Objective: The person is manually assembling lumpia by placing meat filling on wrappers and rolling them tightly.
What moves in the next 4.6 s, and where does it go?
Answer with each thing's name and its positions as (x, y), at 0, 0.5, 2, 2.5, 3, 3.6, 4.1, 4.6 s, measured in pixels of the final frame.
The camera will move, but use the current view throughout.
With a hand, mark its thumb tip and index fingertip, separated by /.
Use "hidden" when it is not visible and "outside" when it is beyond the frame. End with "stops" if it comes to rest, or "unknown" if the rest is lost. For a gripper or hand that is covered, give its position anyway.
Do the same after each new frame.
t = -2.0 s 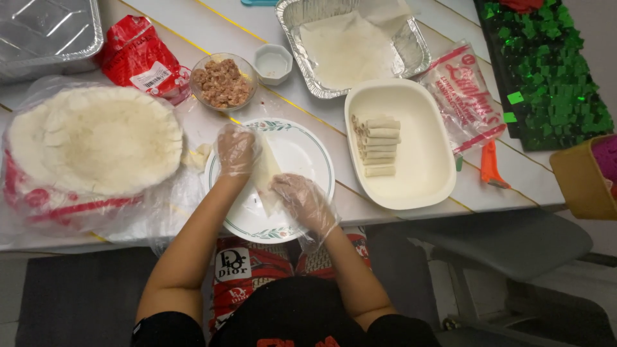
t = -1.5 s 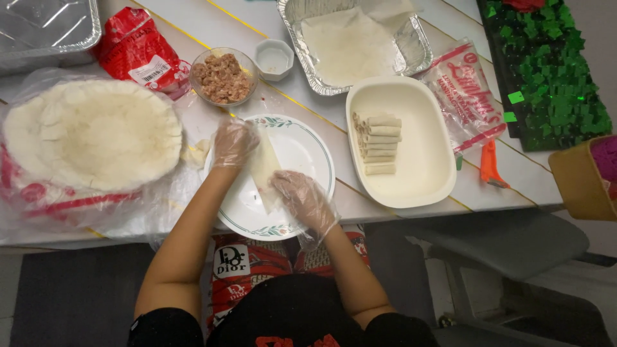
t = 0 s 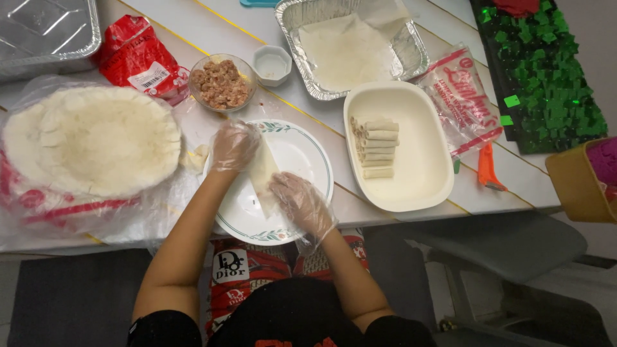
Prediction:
left hand: (258, 142)/(252, 130) (263, 139)/(268, 125) (248, 209)/(257, 192) (265, 211)/(265, 215) (261, 200)/(261, 203) (262, 196)/(260, 193) (264, 192)/(259, 192) (262, 203)/(262, 196)
right hand: (279, 202)/(271, 188) (278, 201)/(270, 188) (267, 201)/(251, 192) (290, 196)/(275, 195) (289, 201)/(275, 195) (267, 187)/(273, 189) (268, 182)/(278, 181) (267, 173)/(274, 159)

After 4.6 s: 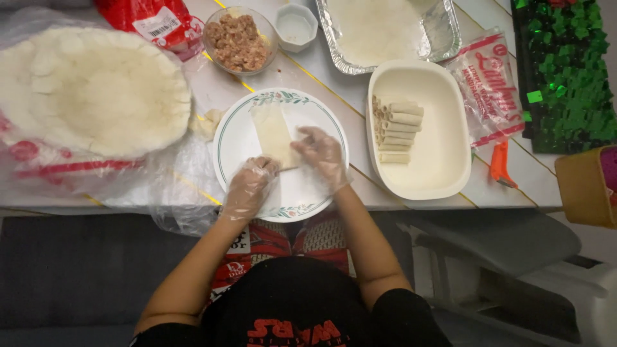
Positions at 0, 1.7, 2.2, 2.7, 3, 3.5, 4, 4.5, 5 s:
lumpia wrapper with meat filling: (276, 139) (272, 130) (273, 130) (271, 127) (270, 128) (270, 127) (267, 121) (274, 144) (273, 143)
left hand: (276, 177)/(276, 170) (268, 160)/(268, 159) (248, 144)/(246, 148) (267, 155)/(266, 150) (270, 146)/(267, 146) (269, 142)/(266, 143) (264, 140)/(260, 142) (260, 159)/(265, 163) (266, 159)/(264, 162)
right hand: (286, 146)/(293, 132) (276, 155)/(281, 155) (293, 150)/(293, 143) (280, 150)/(279, 146) (279, 144)/(281, 139) (285, 142)/(288, 142) (283, 138)/(284, 135) (295, 160)/(300, 161) (281, 156)/(282, 159)

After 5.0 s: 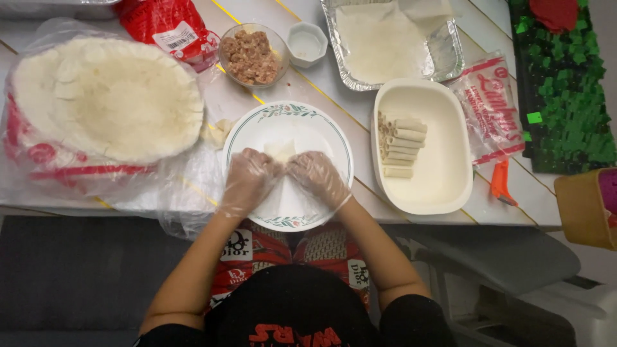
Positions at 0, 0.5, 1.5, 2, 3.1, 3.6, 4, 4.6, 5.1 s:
lumpia wrapper with meat filling: (281, 155) (283, 156) (284, 159) (285, 155) (286, 149) (286, 145) (292, 147) stops
left hand: (274, 170)/(271, 173) (276, 165)/(275, 167) (276, 158)/(272, 160) (271, 160)/(272, 159) (288, 149)/(285, 149) (285, 153)/(283, 144) (287, 152)/(283, 141) (280, 145)/(283, 130) (287, 161)/(286, 149)
right hand: (289, 169)/(290, 172) (294, 162)/(296, 161) (293, 162)/(297, 163) (294, 155)/(295, 158) (292, 148)/(289, 143) (290, 157)/(292, 140) (295, 154)/(296, 143) (299, 154)/(300, 143) (291, 160)/(294, 140)

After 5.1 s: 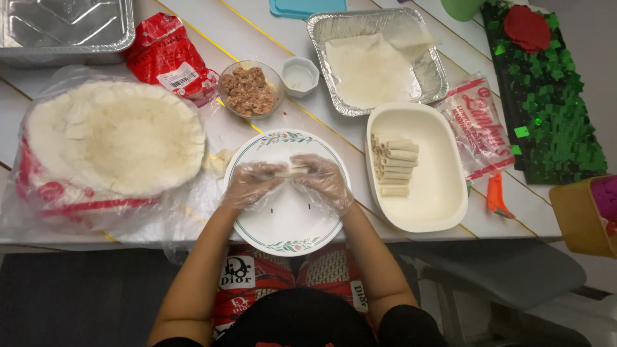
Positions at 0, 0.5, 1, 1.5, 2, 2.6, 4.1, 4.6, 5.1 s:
lumpia wrapper with meat filling: (292, 172) (291, 176) (289, 173) (288, 173) (288, 172) (285, 171) (287, 179) (346, 195) (397, 186)
left hand: (284, 185)/(283, 174) (291, 188)/(290, 174) (286, 184)/(284, 173) (284, 184)/(283, 175) (283, 182)/(280, 172) (282, 179)/(280, 170) (285, 187)/(283, 177) (275, 168)/(279, 154) (277, 142)/(283, 135)
right hand: (288, 184)/(290, 165) (287, 186)/(292, 169) (295, 179)/(296, 171) (298, 178)/(295, 171) (296, 181)/(292, 174) (296, 181)/(291, 172) (291, 188)/(294, 174) (360, 203)/(361, 192) (407, 190)/(408, 182)

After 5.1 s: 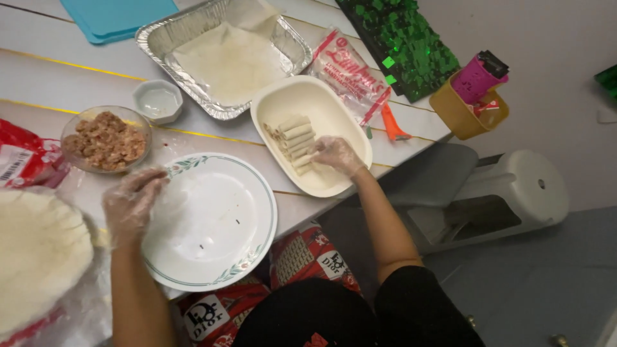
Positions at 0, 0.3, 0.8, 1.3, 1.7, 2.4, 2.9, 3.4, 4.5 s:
thin white lumpia wrapper: (228, 64) (228, 64) (228, 64) (228, 64) (228, 64) (220, 61) (264, 191) (269, 220) (243, 229)
left hand: (158, 182)/(161, 172) (160, 181)/(163, 172) (136, 179)/(134, 173) (64, 184)/(58, 179) (68, 178)/(50, 167) (69, 178)/(42, 164) (236, 224)/(186, 173) (243, 234)/(210, 193) (231, 239)/(219, 224)
right hand: (313, 160)/(311, 153) (324, 151)/(318, 150) (321, 172)/(318, 165) (263, 190)/(263, 185) (256, 82)/(257, 78) (232, 65)/(232, 57) (239, 156)/(254, 159) (251, 176)/(256, 181) (254, 189)/(253, 190)

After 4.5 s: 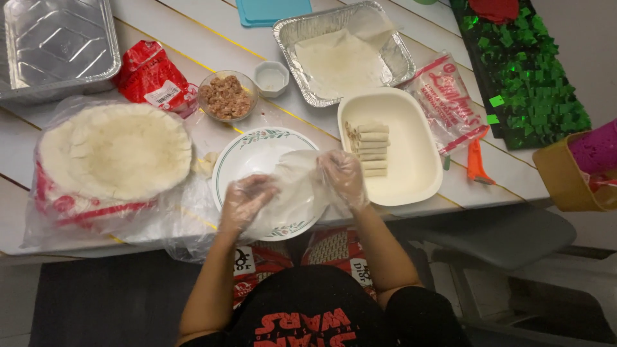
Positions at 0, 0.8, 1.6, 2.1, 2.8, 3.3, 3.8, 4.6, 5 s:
thin white lumpia wrapper: (293, 191) (274, 215) (272, 190) (273, 191) (261, 159) (256, 154) stops
left hand: (281, 195)/(276, 180) (258, 205)/(257, 202) (239, 193)/(237, 183) (246, 164)/(242, 166) (230, 138)/(238, 125) (237, 137)/(237, 130) (232, 133)/(234, 128) (223, 125)/(224, 124) (229, 127)/(230, 125)
right hand: (315, 163)/(313, 164) (298, 193)/(294, 191) (306, 181)/(302, 170) (281, 162)/(282, 155) (271, 123)/(270, 114) (238, 102)/(245, 94) (240, 85)/(243, 79) (241, 87)/(247, 87) (235, 80)/(234, 81)

